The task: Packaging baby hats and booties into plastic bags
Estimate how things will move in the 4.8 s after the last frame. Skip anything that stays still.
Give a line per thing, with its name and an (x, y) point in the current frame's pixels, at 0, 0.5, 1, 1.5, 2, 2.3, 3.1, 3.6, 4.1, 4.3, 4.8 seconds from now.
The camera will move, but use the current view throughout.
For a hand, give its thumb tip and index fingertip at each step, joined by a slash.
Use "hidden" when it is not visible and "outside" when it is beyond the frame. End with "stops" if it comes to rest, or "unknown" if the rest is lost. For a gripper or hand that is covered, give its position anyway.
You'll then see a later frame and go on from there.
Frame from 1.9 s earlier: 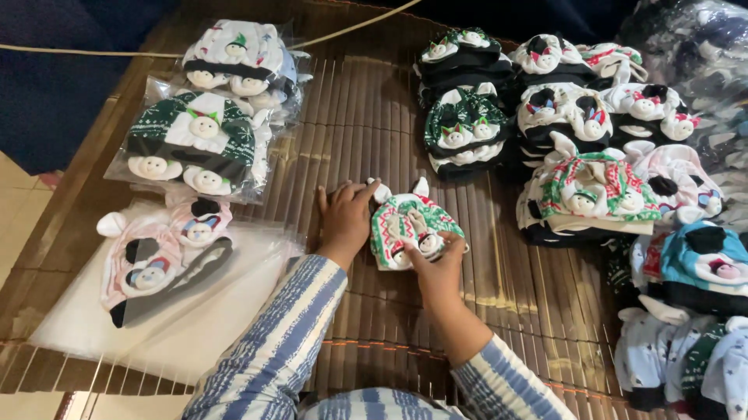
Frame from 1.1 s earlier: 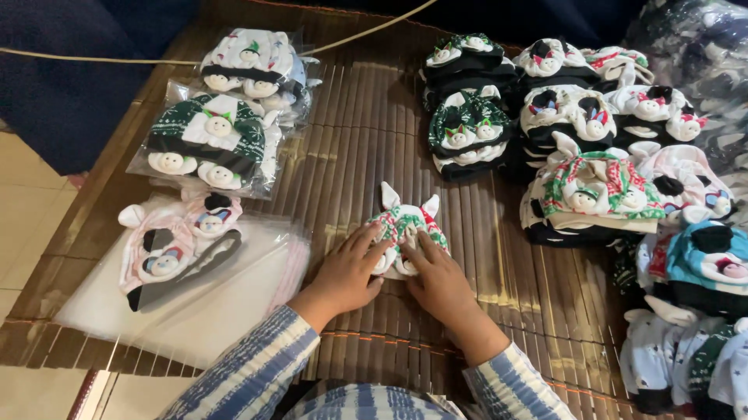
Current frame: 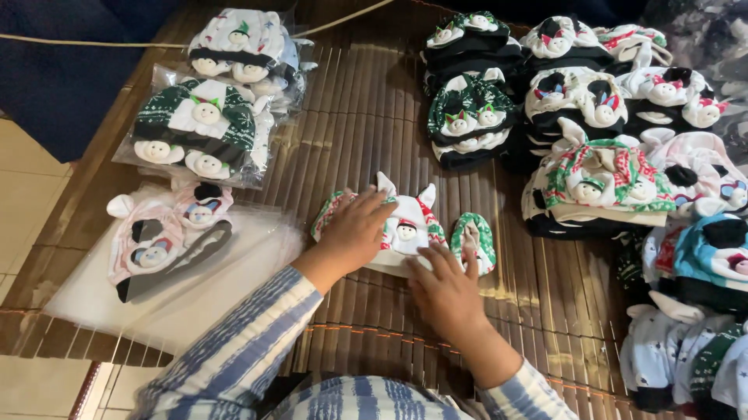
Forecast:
red, green and white baby hat with ears: (401, 231) (403, 230) (408, 229) (408, 231) (406, 230) (406, 222) stops
red and green baby bootie: (473, 241) (473, 241) (473, 241) (474, 229) (502, 240) (454, 239) (441, 252) (434, 259) (438, 262) (440, 261) (430, 262)
left hand: (380, 226)/(400, 203) (402, 220)/(406, 198) (410, 256)/(417, 222) (396, 274)/(420, 244) (398, 258)/(413, 241) (408, 239)/(415, 232) (427, 253)/(436, 239) (422, 251)/(431, 236) (419, 259)/(432, 236) (418, 261)/(431, 240) (415, 248)/(429, 227)
right hand: (412, 283)/(409, 261) (400, 286)/(398, 278) (448, 279)/(434, 249) (471, 261)/(463, 236) (518, 256)/(521, 226) (465, 279)/(457, 247) (423, 279)/(417, 262) (437, 273)/(431, 259) (436, 276)/(436, 256) (448, 273)/(450, 249) (435, 277)/(435, 258)

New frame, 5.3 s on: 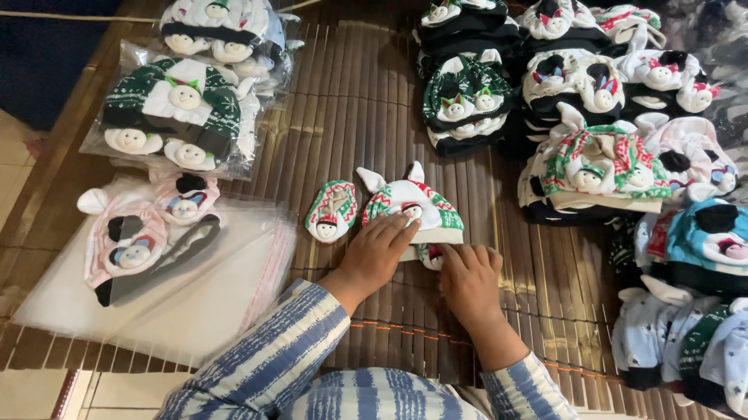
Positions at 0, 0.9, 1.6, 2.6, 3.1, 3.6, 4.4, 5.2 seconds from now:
red and green baby bootie: (331, 211) (331, 211) (347, 186) (389, 230) (389, 243) (391, 244) stops
left hand: (409, 235)/(423, 216) (381, 217)/(401, 222) (403, 238)/(403, 231) (371, 219)/(374, 214) (384, 223)/(387, 220) (380, 230)/(387, 225) (377, 232)/(380, 232) (376, 229)/(384, 226)
right hand: (444, 260)/(438, 242) (366, 229)/(365, 214) (358, 200)/(347, 179) (391, 263)/(376, 242) (394, 256)/(386, 233) (394, 250)/(389, 233) (447, 243)/(445, 225) (450, 252)/(455, 251)

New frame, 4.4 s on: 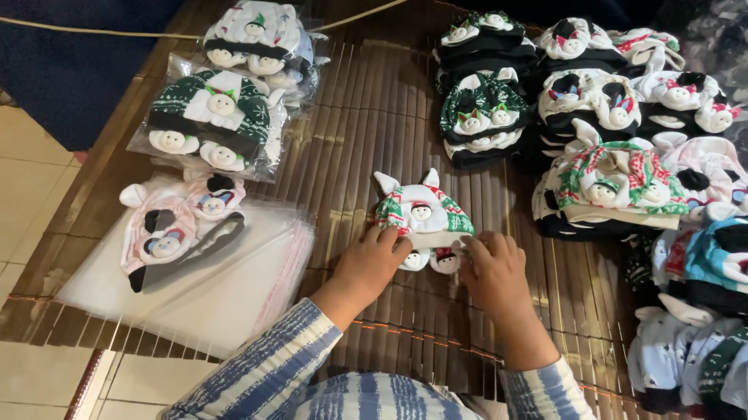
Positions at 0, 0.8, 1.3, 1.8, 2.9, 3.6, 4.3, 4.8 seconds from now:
clear plastic bag: hidden hidden hidden hidden hidden hidden (222, 279) (283, 300)
left hand: (397, 243)/(399, 244) (396, 241)/(404, 238) (418, 244)/(428, 219) (419, 247)/(429, 227) (416, 240)/(410, 200) (199, 262)/(147, 238) (257, 308)/(263, 279) (253, 272)/(252, 234)
right hand: (466, 258)/(464, 239) (468, 267)/(473, 266) (456, 222)/(455, 217) (427, 193)/(431, 187) (432, 232)/(428, 206) (404, 233)/(406, 210) (285, 288)/(274, 281) (356, 300)/(328, 289)

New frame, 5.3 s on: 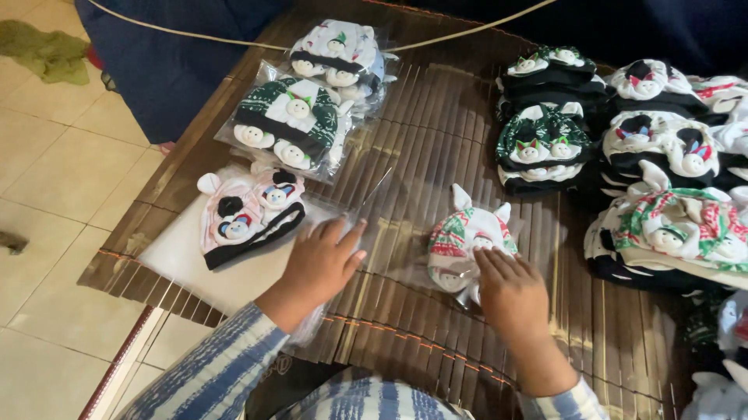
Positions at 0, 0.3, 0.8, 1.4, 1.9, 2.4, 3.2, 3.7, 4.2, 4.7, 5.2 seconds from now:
red, green and white baby hat with ears: (476, 241) (476, 241) (478, 241) (517, 255) (514, 256) (511, 251) (500, 243) (502, 238) (538, 242) (566, 256) (507, 303)
red and green baby bootie: (449, 276) (446, 276) (443, 275) (487, 293) (487, 298) hidden hidden hidden hidden hidden hidden
red and green baby bootie: (473, 296) (479, 294) (486, 291) (533, 306) (527, 309) hidden hidden hidden hidden hidden hidden
clear plastic bag: (415, 236) (397, 254) (385, 219) (396, 232) (396, 232) (396, 232) (396, 232) (391, 234) (404, 209) (420, 203) (438, 205)
left hand: (360, 253)/(361, 222) (401, 259)/(397, 229) (380, 247)/(400, 231) (397, 267)/(406, 236) (488, 265)/(466, 240) (494, 269)/(497, 228) (454, 285)/(459, 269) (346, 306)/(363, 278) (374, 255)/(379, 249) (425, 261)/(426, 258) (434, 255)/(434, 249)
right hand: (480, 279)/(475, 250) (425, 307)/(435, 272) (493, 267)/(520, 260) (542, 274)/(556, 266) (520, 269)/(550, 272) (507, 275)/(546, 244) (492, 274)/(491, 254) (499, 273)/(500, 249) (541, 269)/(555, 246) (571, 301)/(585, 272) (529, 342)/(525, 309)

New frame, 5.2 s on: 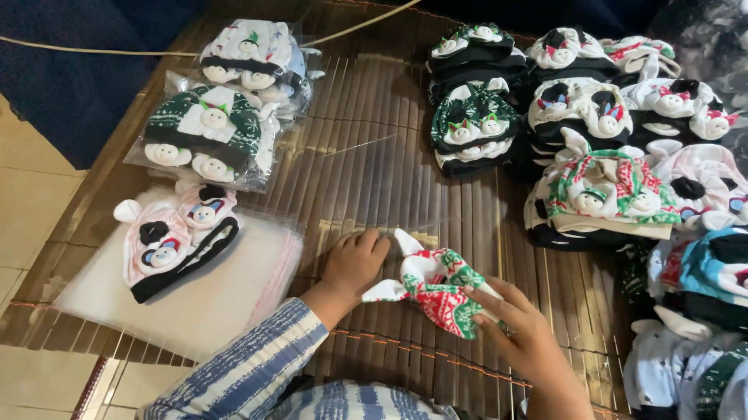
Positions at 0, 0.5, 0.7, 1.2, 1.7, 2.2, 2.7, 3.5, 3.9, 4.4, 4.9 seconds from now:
red, green and white baby hat with ears: (449, 289) (461, 274) (457, 270) (428, 266) (431, 238) (420, 235) (420, 238) (411, 207) (410, 203) stops
clear plastic bag: (380, 198) (391, 207) (390, 209) (391, 215) (405, 211) (416, 229) stops
left hand: (382, 249)/(381, 243) (390, 261)/(398, 245) (396, 266)/(407, 246) (403, 260)/(405, 237) (432, 285)/(450, 264) (441, 310)/(456, 290) (432, 296)/(447, 273) (436, 300)/(456, 279) (437, 301)/(455, 283) (424, 319)/(442, 281) (370, 248)/(353, 220)
right hand: (476, 323)/(469, 291) (478, 304)/(478, 274) (468, 297)/(478, 270) (432, 294)/(451, 269) (438, 282)/(463, 260) (429, 279)/(462, 249) (428, 300)/(429, 272) (397, 265)/(397, 228) (400, 262)/(397, 229) (439, 334)/(430, 315) (468, 256)/(470, 258)

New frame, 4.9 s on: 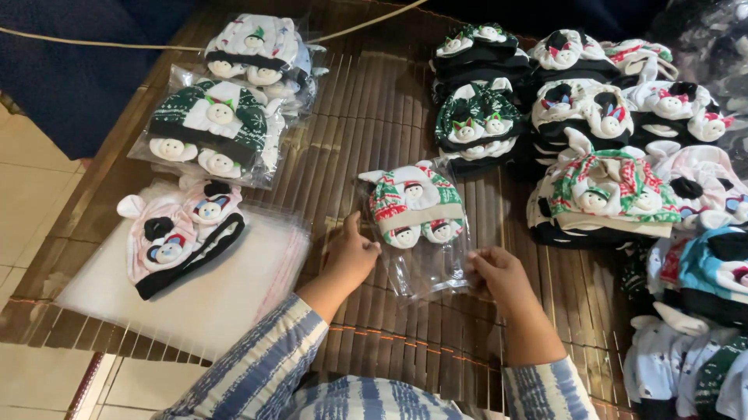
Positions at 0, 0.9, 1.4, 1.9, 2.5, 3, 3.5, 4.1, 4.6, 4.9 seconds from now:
red, green and white baby hat with ears: (415, 197) (426, 216) (415, 218) stops
red and green baby bootie: (403, 236) (403, 258) (397, 257) (397, 257) (397, 257) (390, 260) (387, 257) (388, 255) (388, 258) (393, 251)
red and green baby bootie: (442, 230) (431, 262) (429, 264) (429, 264) (429, 264) (430, 265) (428, 265) (429, 262) (430, 264) (436, 259)
clear plastic bag: (420, 230) (418, 258) (407, 259) (407, 259) (410, 260) (412, 259) (409, 260) (410, 257) stops
left hand: (374, 246)/(356, 218) (415, 216)/(416, 181) (413, 221)/(415, 190) (409, 211)/(409, 184) (359, 239)/(350, 224) (361, 266)/(355, 251) (357, 262)/(352, 252) (354, 258)/(351, 238) (357, 265)/(349, 238) (357, 257)/(355, 222)
right hand: (471, 255)/(472, 256) (435, 211)/(443, 191) (417, 217)/(422, 191) (426, 214)/(426, 194) (476, 265)/(475, 263) (462, 283)/(461, 280) (462, 284)/(460, 280) (462, 279)/(462, 276) (462, 284)/(460, 279) (469, 277)/(468, 272)

